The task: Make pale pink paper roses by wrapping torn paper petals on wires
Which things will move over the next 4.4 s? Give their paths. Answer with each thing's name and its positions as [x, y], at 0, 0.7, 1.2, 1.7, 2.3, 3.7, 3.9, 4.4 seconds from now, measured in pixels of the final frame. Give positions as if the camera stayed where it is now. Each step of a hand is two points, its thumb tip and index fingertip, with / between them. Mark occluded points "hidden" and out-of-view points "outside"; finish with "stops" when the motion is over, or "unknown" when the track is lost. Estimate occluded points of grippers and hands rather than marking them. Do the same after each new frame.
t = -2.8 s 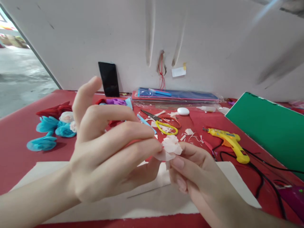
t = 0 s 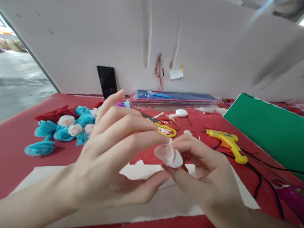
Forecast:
pale pink paper rose: [169, 154] [169, 146] [171, 150] [171, 152] [181, 134] [210, 108] [210, 108] [205, 111]
left hand: [169, 161]/[165, 147] [156, 145]/[155, 152] [154, 146]/[152, 154] [146, 145]/[149, 156] [176, 158]/[176, 160] [170, 152]/[166, 163] [168, 150]/[167, 159] [157, 134]/[143, 149]
right hand: [161, 164]/[166, 161] [157, 161]/[166, 167] [162, 162]/[170, 174] [163, 161]/[166, 166] [179, 140]/[181, 156] [207, 109]/[213, 124] [205, 114]/[213, 123] [203, 111]/[209, 126]

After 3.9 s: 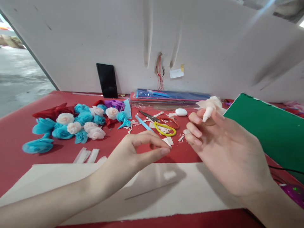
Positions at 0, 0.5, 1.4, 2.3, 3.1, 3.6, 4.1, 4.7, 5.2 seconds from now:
pale pink paper rose: [211, 106] [206, 109] [173, 153] [170, 149] [170, 157] [170, 158] [169, 159] [167, 159] [167, 151]
left hand: [168, 148]/[167, 158] [157, 133]/[143, 148] [156, 137]/[160, 141] [157, 145]/[167, 143] [157, 153]/[170, 161] [158, 157]/[167, 166] [156, 155]/[157, 171] [156, 152]/[161, 167] [153, 146]/[170, 144]
right hand: [206, 112]/[214, 122] [204, 110]/[210, 125] [169, 158]/[170, 153] [167, 156]/[172, 153] [166, 157]/[171, 156] [165, 155]/[169, 156] [162, 158]/[167, 158] [161, 155]/[167, 157] [166, 149]/[170, 151]

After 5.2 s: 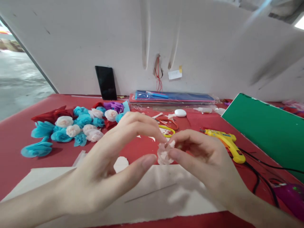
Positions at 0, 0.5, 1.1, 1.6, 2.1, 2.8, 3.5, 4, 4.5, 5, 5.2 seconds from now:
pale pink paper rose: [165, 153] [177, 135] [171, 141] [169, 143] [170, 145] [170, 150] [158, 146] [151, 153] [149, 154] [151, 153] [151, 151]
pale pink paper petal: [121, 164] [121, 164] [121, 164] [121, 164] [121, 164] [121, 164] [121, 164] [121, 164] [121, 164] [121, 164] [108, 168]
left hand: [151, 149]/[167, 146] [159, 143]/[162, 146] [164, 144]/[161, 152] [160, 140]/[157, 143] [162, 145]/[158, 144] [148, 133]/[148, 146] unknown
right hand: [165, 151]/[168, 153] [182, 128]/[182, 131] [174, 138]/[173, 138] [170, 143]/[172, 140] [168, 145]/[168, 145] [165, 154]/[166, 149] [153, 153]/[154, 154] [147, 161]/[148, 161] [147, 160]/[148, 163] [149, 158]/[151, 164] [149, 158]/[153, 164]

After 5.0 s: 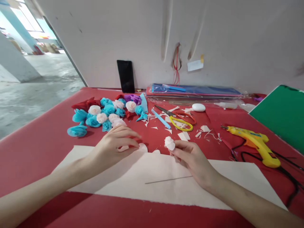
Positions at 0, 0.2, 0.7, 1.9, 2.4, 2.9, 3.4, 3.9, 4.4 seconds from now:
pale pink paper rose: [170, 144] [170, 142] [171, 142] [198, 132] [215, 145] [203, 145] [197, 143] [211, 164] [208, 171]
pale pink paper petal: [142, 148] [142, 148] [138, 145] [175, 133] [188, 120] [196, 126] [193, 127] [206, 140] [202, 147]
left hand: [136, 143]/[136, 150] [135, 144]/[135, 149] [134, 137]/[134, 142] [166, 123]/[174, 126] [183, 121]/[191, 122] [193, 124]/[198, 152] [195, 123]/[203, 134] [195, 131]/[209, 148] [193, 139]/[206, 168]
right hand: [168, 148]/[170, 154] [168, 148]/[171, 155] [169, 147]/[169, 152] [190, 134]/[190, 136] [200, 141]/[209, 132] [195, 144]/[195, 140] [189, 142]/[192, 142] [210, 147]/[205, 150] [219, 143]/[206, 155]

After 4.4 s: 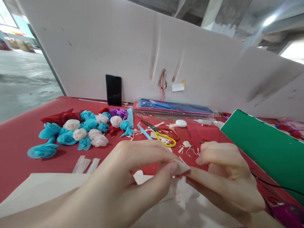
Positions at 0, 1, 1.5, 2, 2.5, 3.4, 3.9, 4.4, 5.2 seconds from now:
pale pink paper rose: [183, 192] [192, 193] [187, 193] [198, 178] [185, 149] [175, 148] [173, 147] [175, 153] [174, 174]
pale pink paper petal: [179, 168] [177, 168] [179, 167] [173, 156] [169, 153] [166, 166] [167, 166] [166, 167] [169, 154]
left hand: [171, 162]/[181, 189] [177, 159]/[192, 176] [178, 157]/[184, 178] [161, 149]/[163, 147] [169, 149]/[176, 158] [173, 145]/[175, 149] [174, 150]/[178, 152] [179, 158]/[175, 159] [175, 176]/[178, 175]
right hand: [191, 165]/[183, 175] [191, 165]/[180, 176] [187, 167]/[179, 177] [184, 167]/[183, 169] [169, 162]/[174, 157] [166, 160]/[164, 154] [169, 150]/[165, 147] [170, 157]/[170, 162] [175, 178]/[178, 171]

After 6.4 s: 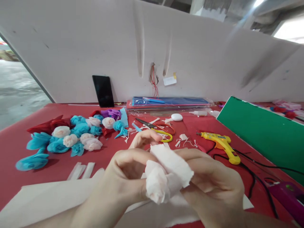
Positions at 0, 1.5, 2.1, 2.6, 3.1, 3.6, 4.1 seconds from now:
pale pink paper rose: [158, 184] [162, 189] [158, 180] [158, 179] [159, 180] [157, 178] [155, 189]
pale pink paper petal: [174, 165] [182, 175] [178, 167] [176, 164] [178, 166] [176, 166] [171, 172]
right hand: [163, 178]/[177, 178] [163, 193]/[167, 189] [169, 182]/[167, 190] [169, 179]/[167, 191] [168, 181]/[166, 189] [169, 178]/[162, 186] [168, 181]/[158, 187]

